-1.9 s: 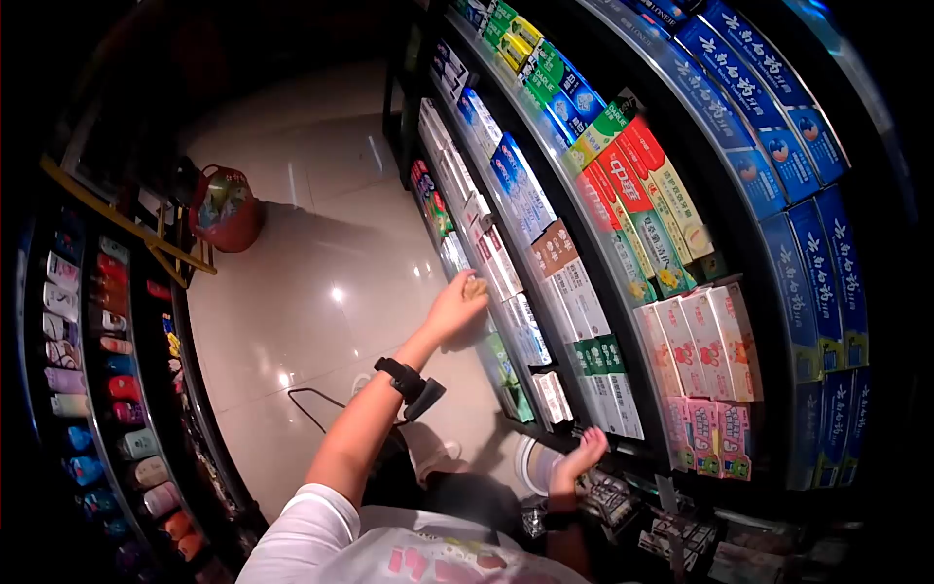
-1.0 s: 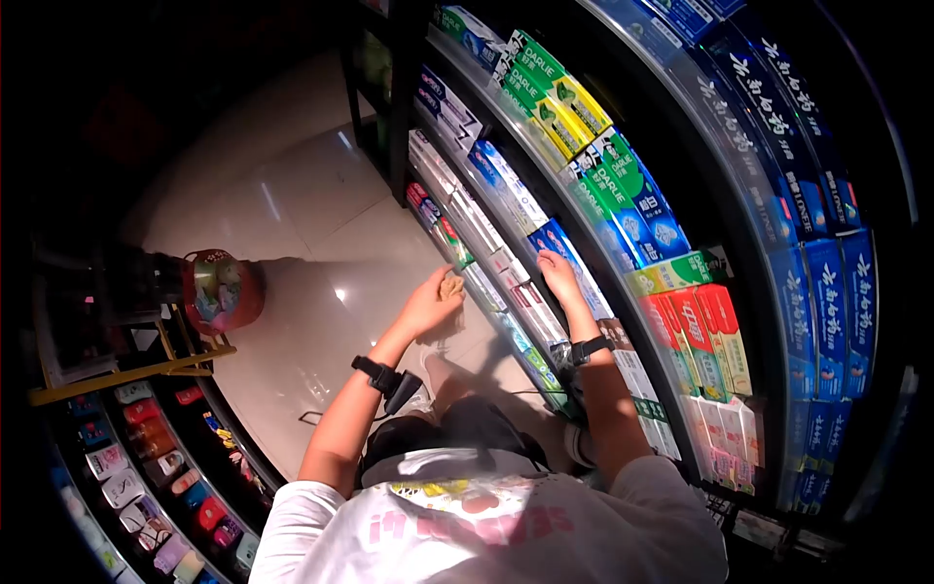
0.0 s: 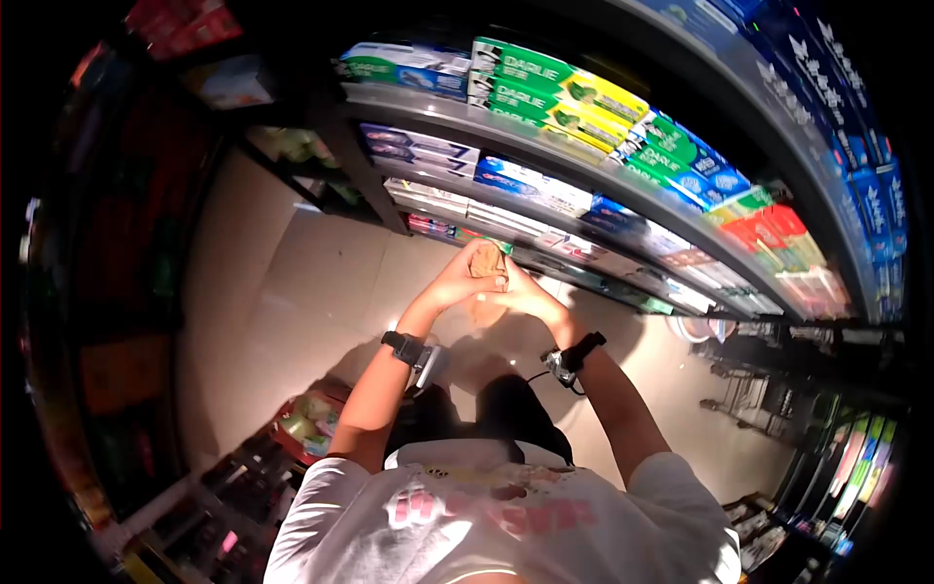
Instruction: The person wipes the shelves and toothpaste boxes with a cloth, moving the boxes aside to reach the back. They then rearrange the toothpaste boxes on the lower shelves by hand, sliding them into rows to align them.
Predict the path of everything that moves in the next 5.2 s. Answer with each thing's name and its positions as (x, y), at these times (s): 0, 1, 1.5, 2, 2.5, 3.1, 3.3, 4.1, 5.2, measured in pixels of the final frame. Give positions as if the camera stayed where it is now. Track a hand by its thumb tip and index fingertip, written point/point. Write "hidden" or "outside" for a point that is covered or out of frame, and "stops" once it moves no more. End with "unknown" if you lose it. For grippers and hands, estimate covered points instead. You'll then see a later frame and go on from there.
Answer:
brown cloth: (487, 277) (449, 223) (452, 259) (447, 260) (439, 229) stops
left hand: (499, 277)/(496, 245) (436, 227)/(439, 215) (445, 256)/(446, 246) (443, 255)/(443, 240) (426, 231)/(421, 214) (422, 201)/(425, 180) (417, 194)/(429, 169) (420, 201)/(430, 174) (476, 211)/(491, 189)
right hand: (481, 294)/(482, 243) (453, 226)/(455, 217) (454, 261)/(456, 252) (455, 260)/(455, 254) (448, 227)/(453, 220) (452, 203)/(452, 173) (455, 205)/(456, 171) (457, 215)/(455, 183) (503, 217)/(510, 205)

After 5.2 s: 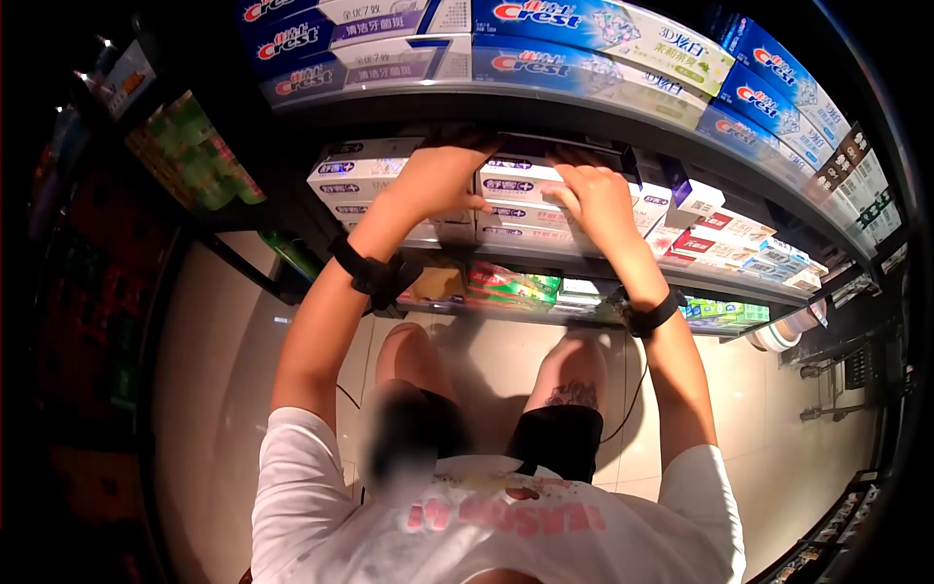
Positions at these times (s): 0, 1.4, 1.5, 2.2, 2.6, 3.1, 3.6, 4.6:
purple and white toothpaste box: (693, 193) (693, 193) (693, 193) (693, 193) (693, 193) (700, 196) (710, 210) (712, 223)
left hand: (490, 191)/(510, 127) (559, 213)/(536, 167) (557, 212)/(535, 166) (569, 200)/(549, 159) (571, 191)/(544, 164) (565, 172)/(540, 159) (569, 152)/(546, 147) (600, 196)/(593, 164)
right hand: (547, 187)/(555, 162) (508, 117)/(525, 91) (510, 117)/(525, 88) (550, 148)/(554, 137) (639, 261)/(655, 238) (684, 202)/(718, 184) (723, 250)/(746, 214) (726, 276)/(755, 243)

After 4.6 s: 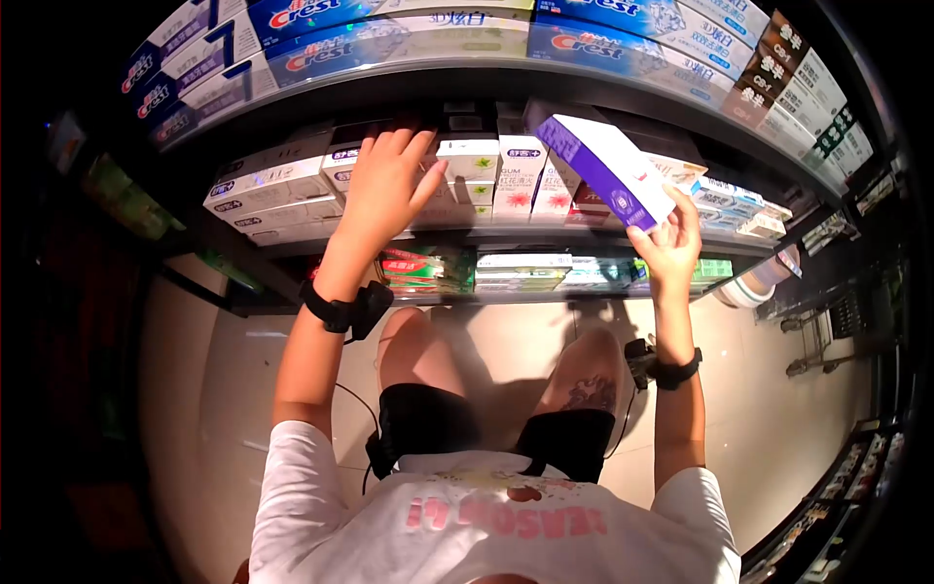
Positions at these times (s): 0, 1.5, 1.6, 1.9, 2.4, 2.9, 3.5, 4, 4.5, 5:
purple and white toothpaste box: (601, 165) (553, 121) stops
left hand: (441, 160)/(431, 129) (624, 245)/(654, 208) (620, 237)/(651, 197) (607, 218)/(634, 180) (605, 225)/(629, 186) (589, 239)/(617, 200) (576, 251)/(611, 227) (560, 251)/(584, 231) (742, 213)/(757, 182) (706, 213)/(710, 163)
right hand: (629, 225)/(664, 180) (631, 116)/(634, 103) (628, 116)/(632, 105) (622, 123)/(623, 115) (623, 127)/(622, 120) (624, 128)/(625, 116) (694, 164)/(694, 159) (749, 226)/(766, 194) (742, 211)/(739, 204) (741, 213)/(742, 203)

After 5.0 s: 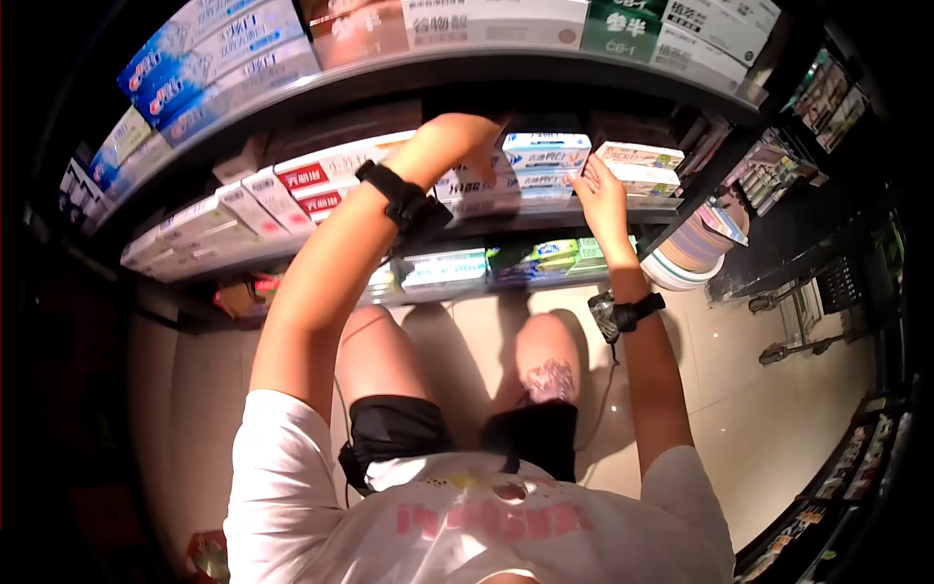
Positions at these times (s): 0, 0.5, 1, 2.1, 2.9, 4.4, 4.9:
left hand: (485, 183)/(504, 118) (516, 181)/(558, 118) (526, 205)/(553, 161) (618, 109)/(628, 134) (635, 134)/(622, 137) (389, 297)/(386, 281) (250, 294)/(232, 289)
right hand: (569, 169)/(574, 155) (595, 179)/(605, 163) (677, 185)/(692, 173) (682, 126)/(666, 129) (688, 139)/(667, 138) (492, 309)/(482, 295) (413, 307)/(405, 297)

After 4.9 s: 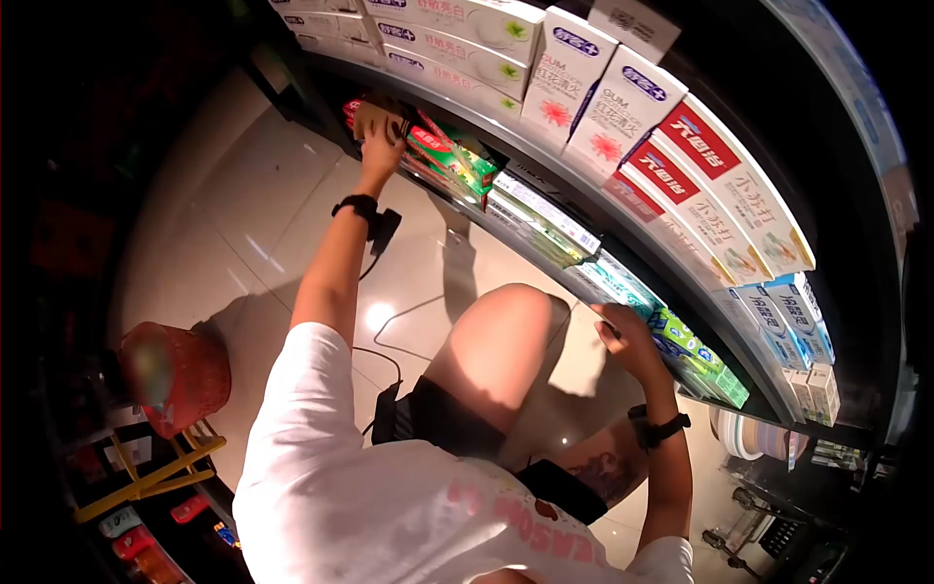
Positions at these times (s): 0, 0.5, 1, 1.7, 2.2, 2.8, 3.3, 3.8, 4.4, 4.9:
brown cloth: (374, 120) (376, 114) (309, 185) (464, 219) (362, 187) (321, 204) (301, 200) stops
red and blue toothpaste box: hidden hidden (376, 114) (376, 114) (376, 114) (376, 114) (376, 114) (362, 111) (355, 115) (345, 119)
left hand: (402, 133)/(384, 111) (376, 113)/(368, 105) (297, 172)/(303, 165) (410, 161)/(443, 176) (340, 162)/(354, 166) (321, 202)/(330, 199) (332, 190)/(334, 180) (364, 130)/(374, 123) (375, 129)/(376, 125) (409, 149)/(417, 157)
right hand: (598, 322)/(596, 304) (489, 204)/(490, 175) (443, 193)/(430, 151) (468, 200)/(456, 197) (399, 172)/(395, 171) (371, 210)/(376, 200) (351, 151)/(350, 135) (380, 123)/(385, 95) (367, 130)/(372, 105) (412, 138)/(429, 92)

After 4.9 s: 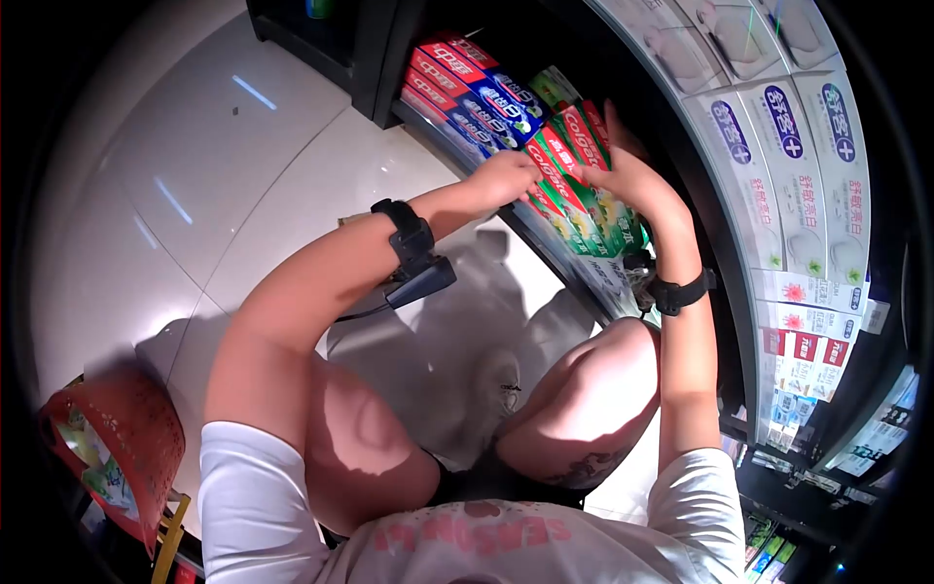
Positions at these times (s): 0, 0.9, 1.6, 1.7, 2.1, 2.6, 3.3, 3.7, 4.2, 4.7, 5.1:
green and red Colgate box: (591, 158) (581, 168) (587, 175) (589, 174) (583, 174) (580, 170) (583, 169) (583, 172) (580, 181) (593, 198) (593, 198)
green and red Colgate box: (601, 131) (595, 148) (585, 133) (583, 130) (584, 130) (593, 145) (589, 144) (589, 145) (582, 152) (593, 168) (598, 183)
left hand: (537, 163)/(541, 176) (528, 199)/(542, 190) (572, 226)/(577, 218) (572, 228)/(574, 219) (576, 219)/(574, 218) (537, 133)/(561, 78) (524, 160)/(529, 124) (519, 151)/(553, 111) (514, 163)/(538, 130) (556, 167)/(598, 105) (563, 160)/(590, 134)
right hand: (574, 163)/(605, 103) (594, 198)/(599, 153) (565, 154)/(572, 137) (564, 153)/(572, 134) (563, 155)/(571, 131) (595, 230)/(614, 149) (614, 240)/(625, 156) (605, 238)/(623, 156) (606, 235)/(625, 153) (629, 171)/(643, 152) (625, 180)/(629, 151)

